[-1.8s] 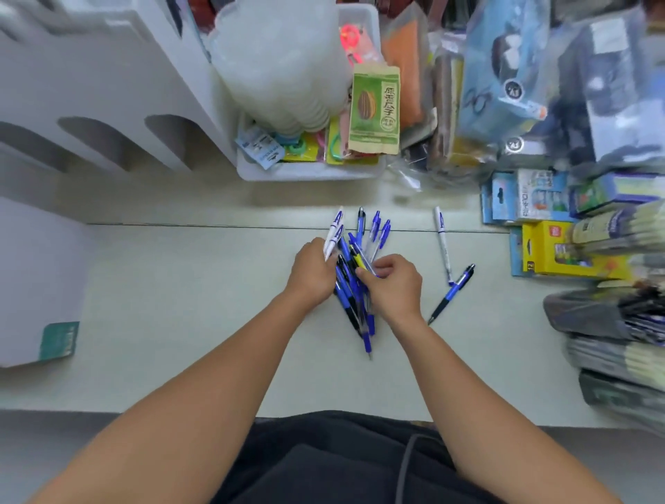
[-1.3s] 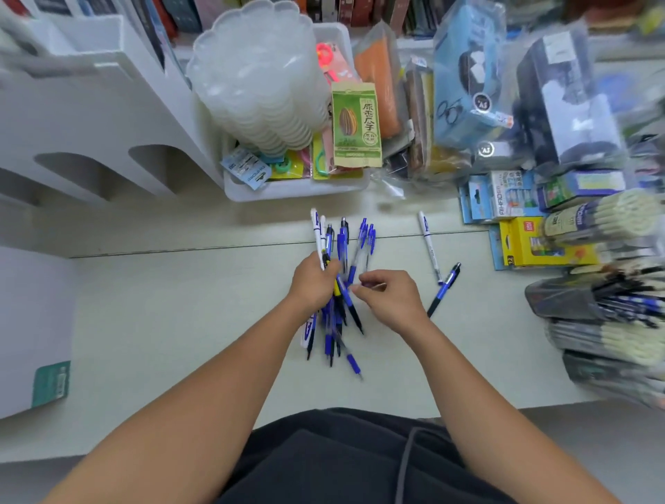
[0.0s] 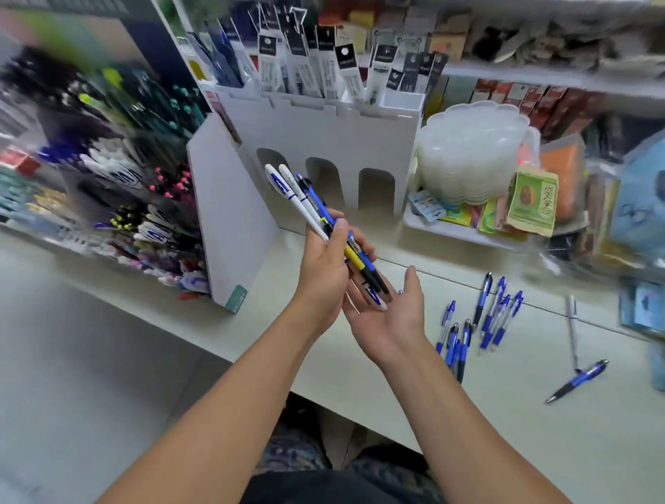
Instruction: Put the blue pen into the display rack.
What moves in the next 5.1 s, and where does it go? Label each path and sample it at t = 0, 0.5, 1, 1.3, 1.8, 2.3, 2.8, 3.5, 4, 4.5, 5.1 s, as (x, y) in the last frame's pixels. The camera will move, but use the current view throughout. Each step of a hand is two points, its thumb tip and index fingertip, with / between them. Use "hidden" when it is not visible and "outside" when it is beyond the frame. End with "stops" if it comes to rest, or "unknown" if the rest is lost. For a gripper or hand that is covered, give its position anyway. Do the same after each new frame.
white pens with blue caps: (303, 206) (230, 165) (211, 222) (144, 227) (137, 241) (79, 233) (90, 234) (128, 240) (119, 220) (166, 224) (167, 230)
blue pen with black grip: (330, 223) (257, 204) (205, 246) (148, 249) (101, 223) (53, 197) (67, 204) (86, 218) (82, 196) (71, 215) (94, 195)
blue pen with black grip: hidden hidden hidden hidden hidden hidden hidden hidden (60, 235) (34, 249) (27, 245)
yellow and black pen: (353, 258) (267, 235) hidden hidden hidden (39, 203) (47, 217) (67, 225) hidden hidden hidden
left hand: (342, 220)/(348, 221) (263, 191)/(264, 192) (204, 262)/(205, 265) (145, 265)/(147, 270) (126, 257)/(123, 257) (22, 200)/(83, 229) (65, 227)/(76, 227) (88, 230)/(99, 236) (92, 201)/(90, 214) (74, 229)/(65, 226) (67, 211)/(51, 231)
right hand: (403, 264)/(359, 264) (310, 320)/(315, 314) (254, 206)/(235, 226) (200, 196)/(208, 212) (141, 212)/(130, 228) (86, 192)/(71, 203) (104, 167)/(100, 173) (129, 199)/(134, 228) (115, 217)/(102, 214) (146, 216)/(166, 220) (109, 164)/(91, 172)

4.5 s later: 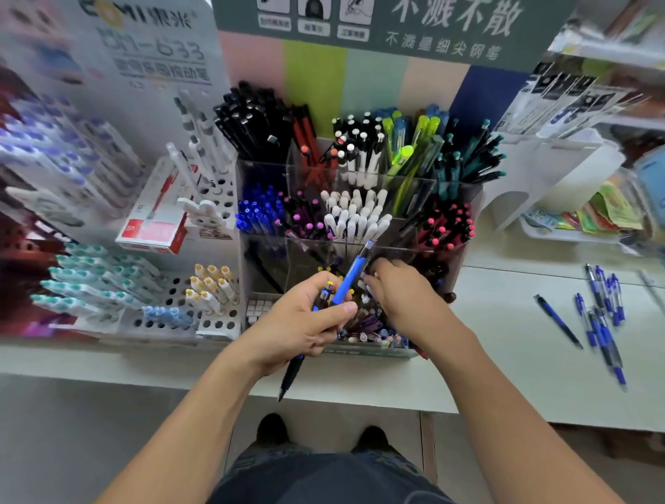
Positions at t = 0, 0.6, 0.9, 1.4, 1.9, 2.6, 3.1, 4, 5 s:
blue pen with black grip: (343, 291) (422, 261) (479, 263) (366, 275) (456, 284) hidden hidden hidden hidden
blue pen with black grip: (301, 348) (286, 344) (307, 333) (278, 290) (342, 286) (425, 289) (430, 289) hidden hidden
yellow and black pen: hidden hidden hidden (270, 279) (331, 267) (362, 292) (366, 287) (400, 220) (322, 276)
left hand: (354, 308)/(344, 307) (333, 288)/(319, 318) (325, 255)/(318, 295) (278, 255)/(291, 253) (339, 266)/(346, 260) (396, 289)/(371, 281) (370, 275)/(388, 267) (312, 246)/(314, 239) (304, 281)/(308, 266)
right hand: (365, 274)/(376, 274) (461, 223)/(450, 235) (513, 244)/(502, 248) (398, 272)/(399, 262) (465, 272)/(476, 264) (445, 263)/(446, 262) (436, 294)/(431, 288) (406, 217)/(421, 211) (334, 276)/(317, 266)

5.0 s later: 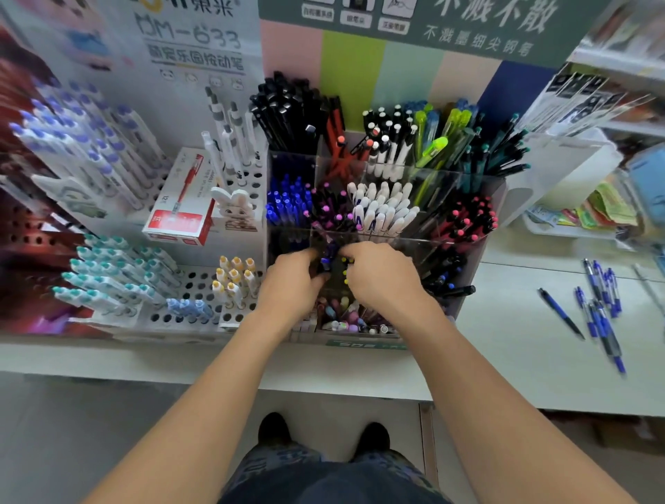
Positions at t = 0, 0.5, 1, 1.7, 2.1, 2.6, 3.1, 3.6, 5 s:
bunch of blue pens: (603, 309) (603, 309) (603, 309) (603, 309) (594, 302) (587, 282) (591, 289) (600, 301) (583, 289)
blue pen with black grip: outside outside outside outside outside outside outside outside (582, 281)
white pen with blue cap: (648, 288) (648, 288) (648, 288) (648, 288) (648, 288) (625, 270) (586, 264) (617, 275) (571, 279)
blue pen with black grip: (561, 313) (561, 313) (561, 313) (574, 312) (593, 294) hidden hidden hidden hidden
left hand: (327, 274)/(329, 259) (319, 271)/(294, 244) (558, 319)/(548, 310) (582, 312)/(542, 309) (610, 324)/(574, 296) (588, 291)/(583, 288) (590, 288)/(587, 293) (610, 296)/(598, 295) (600, 288)/(595, 291)
right hand: (359, 267)/(340, 259) (350, 260)/(346, 252) (580, 326)/(584, 322) (624, 364)/(619, 355) outside (616, 284)/(622, 279) (602, 305)/(602, 305) (613, 311)/(611, 308) (595, 290)/(584, 286)

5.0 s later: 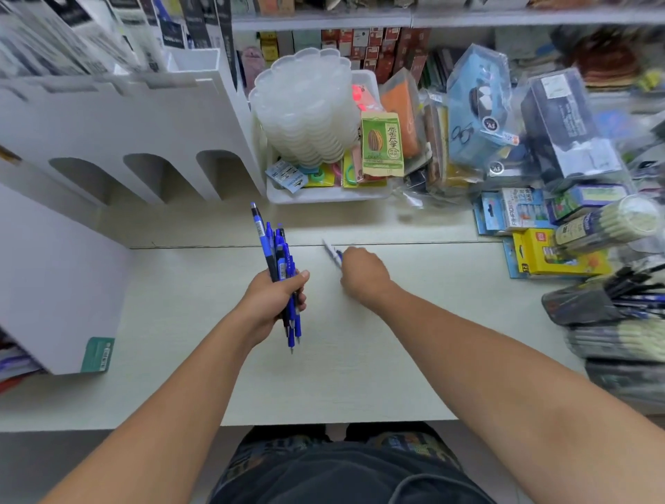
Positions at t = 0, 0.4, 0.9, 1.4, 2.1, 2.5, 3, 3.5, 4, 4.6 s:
bunch of blue pens: (283, 279) (300, 287) (308, 299) (313, 308) (313, 310) (308, 309) (289, 320) (281, 310) (258, 338) (116, 452)
blue pen with black grip: (342, 257) (353, 284) (331, 286) hidden hidden hidden hidden hidden hidden hidden
white pen with blue cap: (334, 255) (362, 270) (341, 286) (337, 324) (326, 330) (321, 308) (300, 329) (285, 338) (269, 342) (139, 492)
left hand: (308, 275)/(303, 279) (322, 277)/(324, 282) (332, 300)/(336, 294) (327, 318)/(333, 313) (326, 322)/(329, 306) (323, 316)/(328, 305) (310, 329)/(317, 321) (299, 312)/(303, 304) (271, 333)/(270, 320) (145, 458)/(126, 442)
right hand: (355, 267)/(352, 262) (350, 273)/(347, 281) (327, 285)/(316, 295) (324, 286)/(305, 313) (325, 267)/(320, 261) (361, 223)/(356, 205) (297, 252)/(286, 262) (287, 284)/(287, 245) (258, 325)/(257, 316) (110, 442)/(112, 459)

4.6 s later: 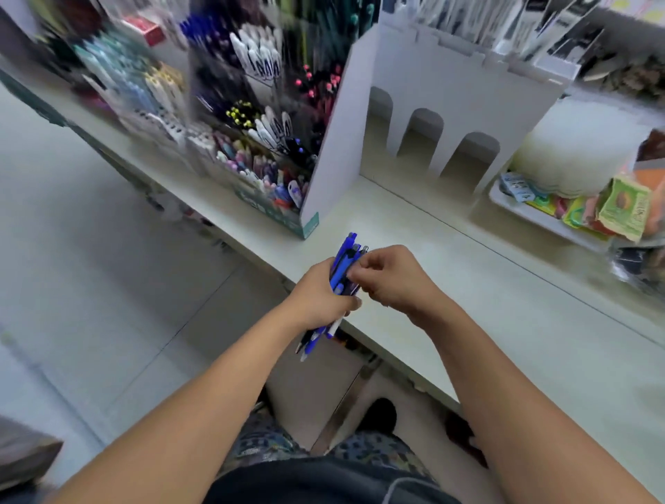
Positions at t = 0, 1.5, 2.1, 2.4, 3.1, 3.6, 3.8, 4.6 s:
bunch of blue pens: (337, 286) (184, 104) (184, 110) (185, 96) (146, 68) (176, 91) (177, 98) (186, 115)
white pen with blue cap: (337, 320) (176, 127) (168, 123) (171, 111) (151, 79) (181, 102) (182, 109) (189, 129)
pair of blue pens with black grips: hidden (213, 88) (204, 105) (205, 92) (276, 110) (281, 100) (287, 124) (289, 140)
left hand: (354, 302)/(352, 283) (177, 135)/(182, 121) (166, 128)/(179, 120) (161, 112)/(189, 120) (146, 76)/(174, 93) (185, 100)/(201, 105) (188, 109)/(201, 112) (187, 126)/(203, 140)
right hand: (357, 273)/(356, 284) (217, 73)/(197, 82) (220, 96)/(214, 94) (218, 82)/(213, 84) (301, 101)/(289, 99) (294, 94)/(291, 90) (292, 119)/(293, 121) (289, 130)/(301, 129)

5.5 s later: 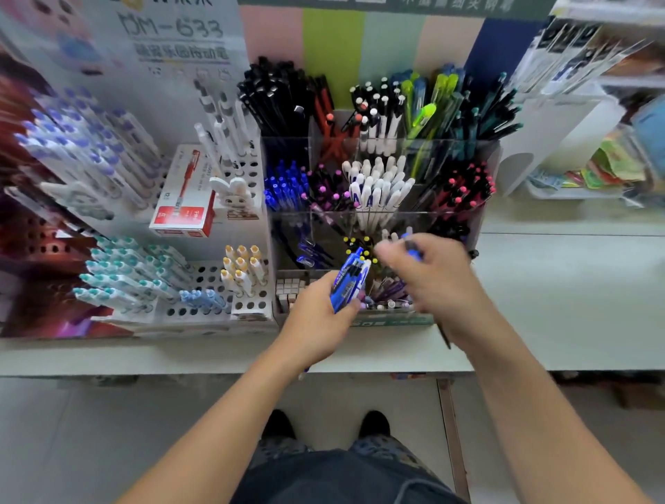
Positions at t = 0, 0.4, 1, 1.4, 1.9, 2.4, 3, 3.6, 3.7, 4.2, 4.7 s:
bunch of blue pens: (346, 289) (348, 285) (335, 303) (334, 300) (329, 277) (347, 288) (344, 291) (334, 305) (334, 305) (336, 295) (302, 310)
white pen with blue cap: (359, 281) hidden hidden hidden (350, 264) (359, 279) (352, 289) (335, 297) (335, 297) (338, 290) (345, 254)
few blue pens with black grips: (418, 265) (394, 272) (386, 262) (370, 258) (537, 232) (505, 232) (472, 234) (446, 243) stops
left hand: (354, 298)/(361, 290) (353, 297)/(363, 278) (357, 322)/(359, 306) (350, 313)/(361, 295) (358, 281)/(347, 276) (372, 292)/(371, 282) (373, 296)/(374, 282) (365, 297)/(381, 279) (365, 299)/(380, 277) (369, 296)/(361, 268) (344, 304)/(332, 280)
right hand: (377, 248)/(390, 269) (354, 268)/(361, 269) (373, 252)/(372, 259) (379, 233)/(379, 235) (565, 188)/(555, 210) (488, 207)/(471, 226) (445, 234)/(468, 203) (454, 238)/(461, 212) (453, 234)/(461, 221) (358, 269)/(363, 270) (357, 232)/(352, 241)

